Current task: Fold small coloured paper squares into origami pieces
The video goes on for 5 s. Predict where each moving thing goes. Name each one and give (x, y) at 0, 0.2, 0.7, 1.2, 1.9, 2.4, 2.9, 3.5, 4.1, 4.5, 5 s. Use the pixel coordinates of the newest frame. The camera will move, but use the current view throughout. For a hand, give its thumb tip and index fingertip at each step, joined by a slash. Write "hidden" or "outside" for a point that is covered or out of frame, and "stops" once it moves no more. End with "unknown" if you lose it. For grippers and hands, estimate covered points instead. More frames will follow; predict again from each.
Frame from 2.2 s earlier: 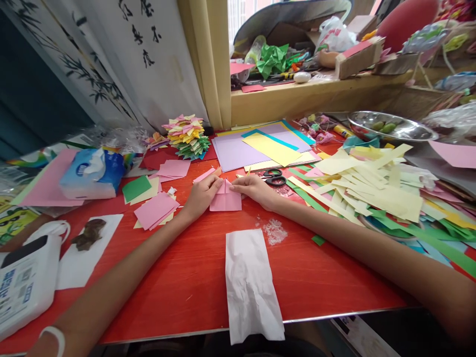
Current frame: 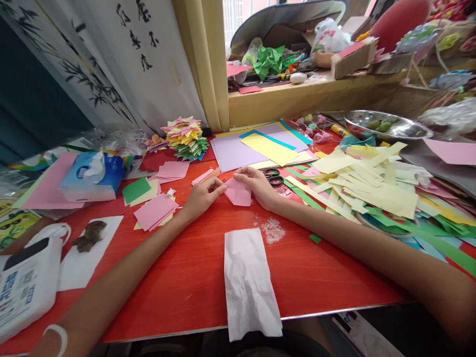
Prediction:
pink origami paper: (237, 192) (229, 177) (230, 181) (230, 187) (229, 191) (230, 193) stops
left hand: (227, 187)/(222, 192) (218, 178)/(216, 184) (227, 186)/(224, 192) (228, 188)/(226, 194) (227, 190)/(225, 196) (228, 191)/(226, 197) stops
right hand: (236, 174)/(236, 175) (233, 179)/(229, 174) (229, 187)/(227, 184) (235, 180)/(225, 178) (233, 178)/(222, 180) (230, 183)/(223, 189) (230, 183)/(223, 187) (230, 184)/(222, 185) (230, 181)/(227, 193) stops

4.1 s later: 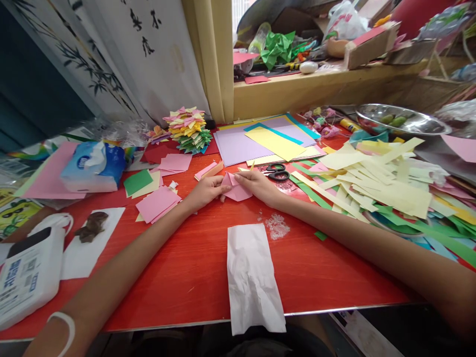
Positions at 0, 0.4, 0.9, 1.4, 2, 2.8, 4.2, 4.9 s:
left hand: (233, 187)/(229, 193) (232, 187)/(229, 194) (234, 187)/(228, 193) (227, 177)/(225, 182) (228, 181)/(230, 179) (229, 183)/(229, 180) (230, 179)/(227, 187) (228, 179)/(225, 185)

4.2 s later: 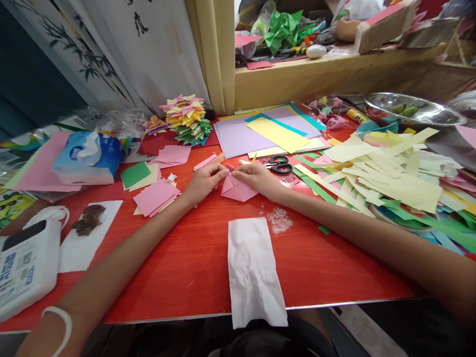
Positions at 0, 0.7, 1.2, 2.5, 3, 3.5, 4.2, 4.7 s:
pink origami paper: (237, 188) (235, 187) (226, 166) (231, 167) (232, 169) (232, 172) (234, 176) (232, 178)
left hand: (231, 171)/(227, 179) (229, 171)/(225, 177) (212, 156)/(211, 162) (231, 171)/(227, 178) (228, 169)/(225, 174) (226, 170)/(228, 161) (225, 170)/(230, 162) (224, 171)/(232, 167)
right hand: (232, 171)/(237, 182) (234, 171)/(238, 182) (241, 157)/(239, 168) (231, 174)/(234, 181) (233, 167)/(236, 179) (239, 165)/(235, 172) (241, 163)/(236, 166) (238, 164)/(237, 171)

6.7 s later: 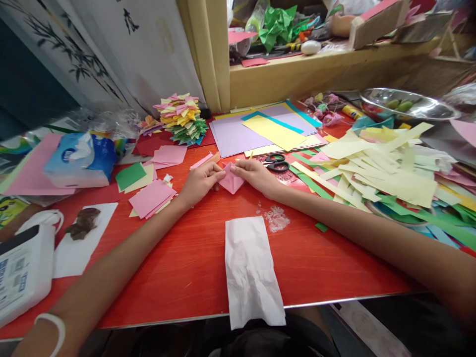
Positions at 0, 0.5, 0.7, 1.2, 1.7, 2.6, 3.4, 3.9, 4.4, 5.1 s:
left hand: (227, 173)/(223, 177) (229, 174)/(222, 180) (226, 172)/(221, 181) (223, 170)/(225, 160) (230, 180)/(230, 164) (230, 178)/(230, 169) (231, 180)/(229, 174) (231, 181)/(227, 175) stops

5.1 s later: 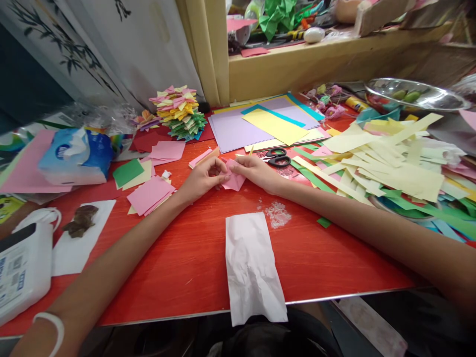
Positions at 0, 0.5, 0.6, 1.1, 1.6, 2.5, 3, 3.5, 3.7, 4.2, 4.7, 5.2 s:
pink origami paper: (234, 178) (234, 177) (234, 177) (231, 177) (231, 180) (232, 189) (233, 170) (228, 164) (226, 163) (225, 165) (225, 169) (224, 169)
left hand: (231, 177)/(225, 172) (231, 177)/(227, 173) (231, 177)/(226, 173) (226, 168)/(225, 164) (227, 170)/(223, 170) (228, 172)/(225, 181) (228, 168)/(227, 165) (222, 164)/(218, 165) (220, 163)/(220, 160) (216, 164)/(218, 162) (221, 165)/(221, 167) (219, 161)/(221, 147)
right hand: (230, 165)/(233, 175) (230, 167)/(234, 174) (230, 167)/(233, 174) (228, 170)/(234, 176) (228, 174)/(234, 180) (229, 182)/(235, 186) (234, 164)/(235, 171) (231, 159)/(227, 163) (232, 159)/(226, 156) (237, 163)/(231, 163) (234, 166)/(226, 165) (229, 168)/(218, 165)

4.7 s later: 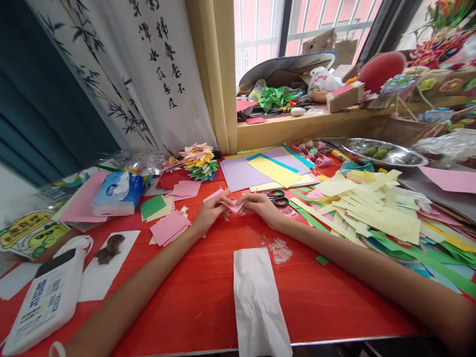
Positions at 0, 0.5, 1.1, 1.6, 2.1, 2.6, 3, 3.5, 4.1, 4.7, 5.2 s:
left hand: (232, 204)/(232, 206) (231, 201)/(232, 189) (232, 202)/(232, 201) (232, 205)/(233, 202) (233, 204)/(232, 201) (230, 202)/(231, 201) (231, 204)/(234, 203) (234, 204)/(236, 202) (235, 208)/(233, 208) (236, 210)/(234, 205) (238, 212)/(238, 202)

